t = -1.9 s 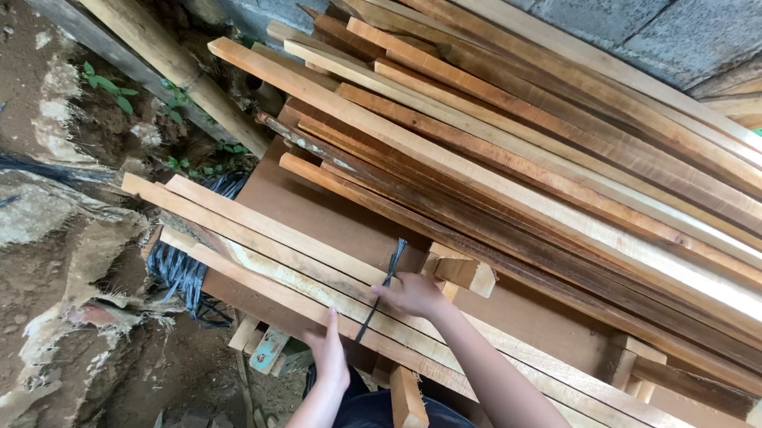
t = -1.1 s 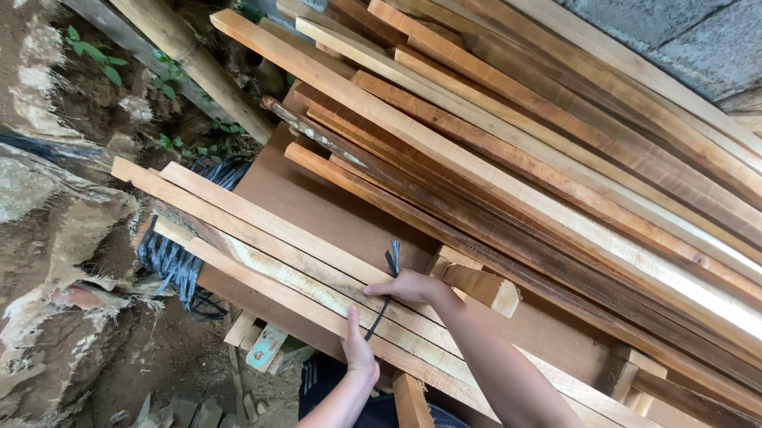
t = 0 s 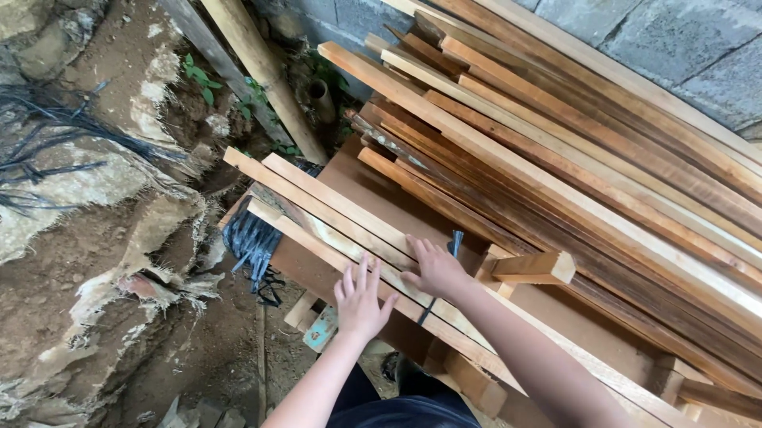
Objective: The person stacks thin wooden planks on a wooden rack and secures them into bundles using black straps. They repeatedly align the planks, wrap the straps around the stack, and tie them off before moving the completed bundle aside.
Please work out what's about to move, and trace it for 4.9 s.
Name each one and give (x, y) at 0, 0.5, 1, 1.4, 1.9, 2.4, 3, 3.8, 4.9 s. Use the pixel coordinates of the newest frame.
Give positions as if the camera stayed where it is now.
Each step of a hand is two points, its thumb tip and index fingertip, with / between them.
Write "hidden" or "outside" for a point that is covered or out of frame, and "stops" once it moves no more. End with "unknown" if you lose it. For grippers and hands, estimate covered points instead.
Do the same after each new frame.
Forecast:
bundle of pale wooden planks: (494, 335) (494, 335) (494, 335) (494, 335) (494, 335) (494, 335) (494, 335) (494, 335) (541, 392)
black tying strap: hidden hidden (290, 262) (305, 261) (396, 257) (515, 361) (501, 347) outside outside
left hand: (396, 294)/(378, 258) (281, 281)/(287, 267) (273, 277)/(284, 261) (282, 283)/(281, 264) (334, 296)/(339, 289) (432, 327)/(416, 277) (429, 325)/(415, 276) outside/(618, 391) outside/(627, 412)
right hand: (402, 276)/(408, 238) (287, 285)/(295, 272) (292, 254)/(296, 258) (305, 283)/(316, 269) (435, 280)/(448, 292) (507, 360)/(501, 363) (500, 347)/(493, 365) outside outside

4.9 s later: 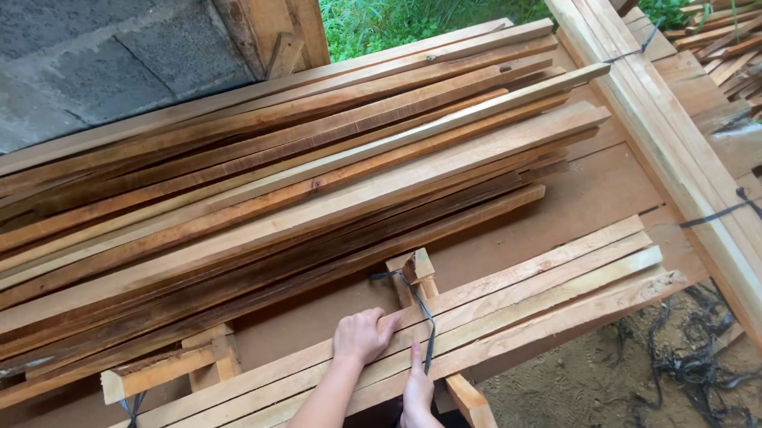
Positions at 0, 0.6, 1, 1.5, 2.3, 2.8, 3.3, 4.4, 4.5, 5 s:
bundle of pale wooden planks: (307, 386) (294, 397) stops
black tying strap: (430, 333) (435, 340) (446, 341) (450, 336) (414, 342) (416, 362) (423, 421) (370, 294) (383, 290) (372, 323)
left hand: (395, 316)/(378, 321) (397, 391)/(383, 315) (397, 388)/(385, 315) (406, 393)/(390, 323) (401, 395)/(391, 324) (398, 392)/(391, 324) (400, 387)/(389, 319) (367, 307)/(370, 322) (376, 303)/(376, 312) (371, 314)/(370, 324)
right hand: (414, 347)/(405, 370) (423, 352)/(402, 365) (437, 343)/(418, 347) (438, 344)/(414, 358) (393, 350)/(410, 344) (428, 379)/(415, 376) outside/(433, 426) (397, 408)/(402, 414) (396, 411)/(403, 420) (389, 361)/(378, 379)

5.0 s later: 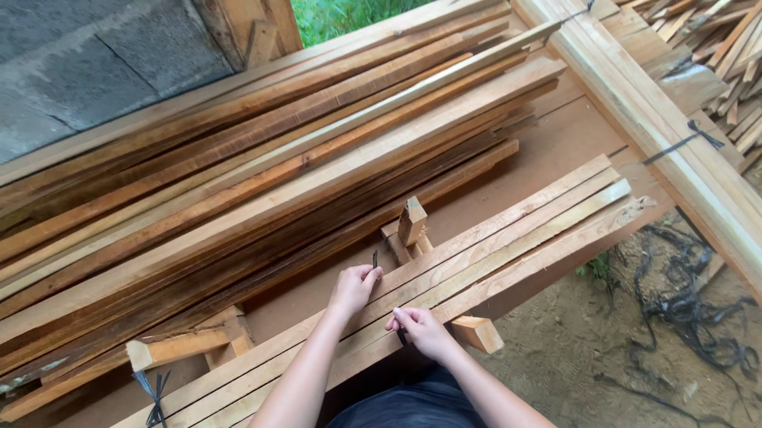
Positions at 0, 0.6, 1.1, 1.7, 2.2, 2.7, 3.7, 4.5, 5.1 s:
black tying strap: (379, 279) (380, 264) (380, 261) (384, 284) (377, 275) (376, 276) (377, 275) (374, 280) (375, 283)
left hand: (377, 272)/(377, 282) (379, 277)/(377, 288) (382, 271)/(383, 279) (379, 279)/(381, 275) (377, 273)/(379, 276) (374, 263)/(376, 274) (368, 261)/(373, 269) (364, 259)/(372, 268) (371, 266)/(376, 271)
right hand: (398, 311)/(390, 328) (376, 284)/(376, 291) (375, 286)/(368, 283) (382, 268)/(381, 272) (391, 280)/(388, 283) (380, 281)/(381, 275) (382, 283)/(379, 267) (378, 290)/(374, 293) (380, 285)/(376, 285)

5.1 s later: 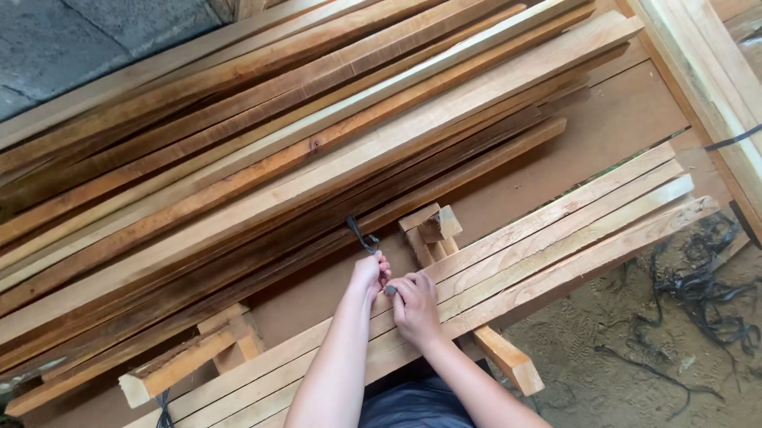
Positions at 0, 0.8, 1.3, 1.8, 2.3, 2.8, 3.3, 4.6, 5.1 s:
left hand: (377, 253)/(383, 260) (387, 273)/(397, 280) (377, 256)/(384, 266) (377, 252)/(389, 268) (373, 306)/(364, 292) (385, 318)/(362, 295) (388, 274)/(388, 284) (367, 247)/(378, 256) (363, 250)/(375, 255)
right hand: (393, 293)/(389, 291) (393, 310)/(388, 302) (391, 306)/(387, 308) (389, 310)/(387, 310) (392, 314)/(389, 306) (390, 318)/(387, 305) (394, 314)/(388, 303) (393, 312)/(389, 306) (379, 276)/(389, 278)

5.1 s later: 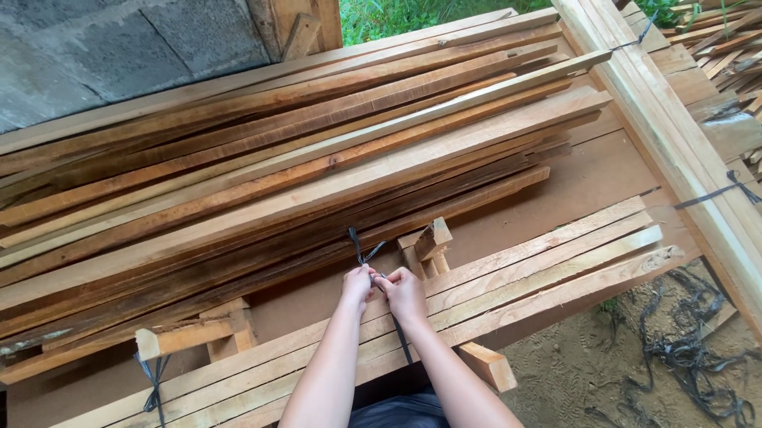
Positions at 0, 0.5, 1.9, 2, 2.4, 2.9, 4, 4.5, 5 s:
black tying strap: (379, 281) (383, 278) (393, 296) stops
left hand: (365, 266)/(375, 272) (382, 280)/(389, 272) (383, 290)/(386, 281) (386, 293)/(388, 285) (387, 292)/(389, 286) (386, 289)/(387, 286) (393, 278)/(392, 279) (388, 270)/(388, 272) (389, 272)/(393, 277)
right hand: (377, 283)/(386, 286) (384, 286)/(381, 294) (390, 276)/(387, 287) (389, 278)/(388, 285) (390, 292)/(386, 286) (391, 294)/(391, 300) (390, 309)/(396, 318) (390, 305)/(397, 315) (393, 296)/(389, 300)

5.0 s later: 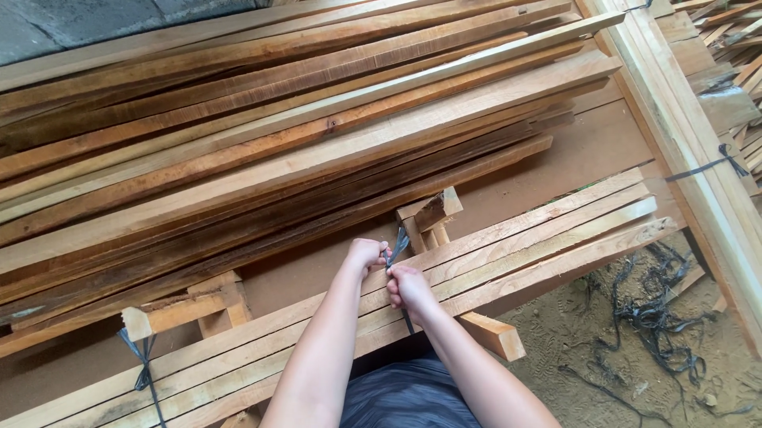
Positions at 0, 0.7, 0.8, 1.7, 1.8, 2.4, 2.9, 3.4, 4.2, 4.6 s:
left hand: (384, 244)/(388, 249) (382, 243)/(386, 249) (382, 243)/(385, 248) (379, 243)/(381, 244) (380, 263)/(379, 260) (385, 272)/(382, 268) (386, 332)/(370, 303) (368, 349)/(367, 313) (345, 394)/(349, 385) outside
right hand: (393, 268)/(388, 273) (394, 269)/(387, 278) (393, 270)/(386, 281) (385, 261)/(386, 262) (384, 254)/(386, 255) (379, 250)/(379, 252) (378, 306)/(398, 268) (386, 349)/(404, 286) (362, 350)/(370, 300) (213, 397)/(208, 373)

